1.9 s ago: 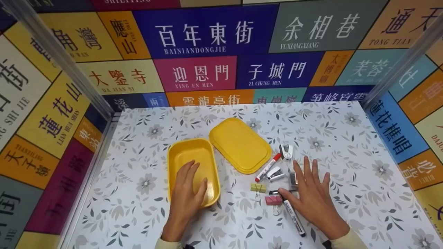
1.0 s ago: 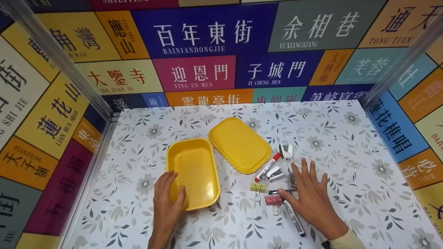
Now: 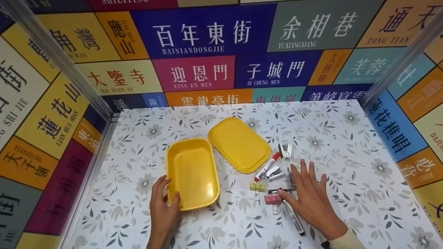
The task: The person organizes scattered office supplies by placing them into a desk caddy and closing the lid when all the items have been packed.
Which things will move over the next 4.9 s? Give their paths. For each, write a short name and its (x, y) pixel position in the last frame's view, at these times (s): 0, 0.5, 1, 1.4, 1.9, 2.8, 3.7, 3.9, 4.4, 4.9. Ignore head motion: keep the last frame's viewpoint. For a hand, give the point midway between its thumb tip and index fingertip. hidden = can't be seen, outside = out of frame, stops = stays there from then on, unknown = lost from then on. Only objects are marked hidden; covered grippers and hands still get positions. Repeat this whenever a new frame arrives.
right hand: (289, 175) (289, 175) (287, 177) (284, 178) (281, 178) (287, 177) (298, 175) (299, 175) (305, 177) (306, 178)

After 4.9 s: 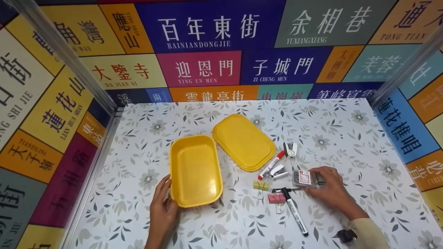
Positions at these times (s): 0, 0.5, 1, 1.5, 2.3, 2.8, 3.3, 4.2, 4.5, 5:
small clear box of staples with red and white label: (304, 178) (305, 174) (296, 171) (284, 169) (266, 169) (251, 166) (244, 166) (234, 171) (229, 173) (221, 176)
right hand: (311, 178) (313, 175) (304, 171) (292, 168) (274, 167) (259, 165) (252, 165) (243, 170) (239, 172) (232, 175)

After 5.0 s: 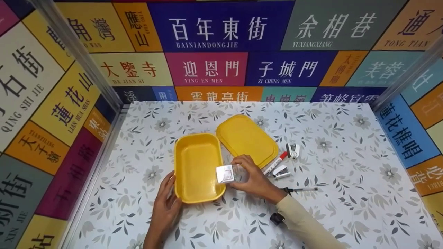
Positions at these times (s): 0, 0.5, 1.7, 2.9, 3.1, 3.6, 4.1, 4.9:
small clear box of staples with red and white label: (225, 174) (220, 174) (199, 176) (197, 180) stops
right hand: (235, 172) (227, 172) (210, 173) (201, 173) (204, 171) (213, 166) (224, 163) (233, 163)

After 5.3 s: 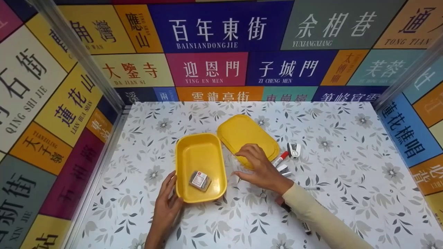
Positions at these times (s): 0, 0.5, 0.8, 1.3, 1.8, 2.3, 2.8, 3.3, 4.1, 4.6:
right hand: (239, 162) (249, 160) (256, 158) (265, 156) (275, 153) (286, 149) (294, 146) (298, 145) stops

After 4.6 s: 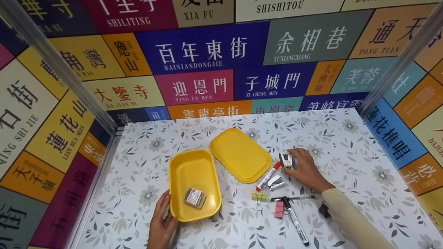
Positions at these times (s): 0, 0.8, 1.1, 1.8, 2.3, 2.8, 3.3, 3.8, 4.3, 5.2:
white staple remover: (286, 160) (286, 159) (286, 159) (286, 160) (286, 161) (285, 160) (284, 160) (280, 161) (273, 164) (259, 169)
right hand: (288, 157) (291, 156) (291, 157) (291, 157) (290, 158) (290, 159) (289, 158) (286, 159) (279, 161) (265, 167)

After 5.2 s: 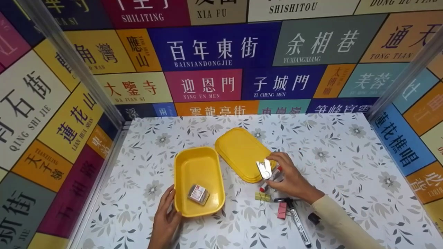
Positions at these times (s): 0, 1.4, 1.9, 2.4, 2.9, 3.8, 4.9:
white staple remover: (264, 169) (237, 176) (228, 178) (222, 177) (218, 175) (211, 175) (207, 176)
right hand: (270, 167) (244, 173) (235, 175) (230, 174) (225, 173) (218, 173) (216, 172)

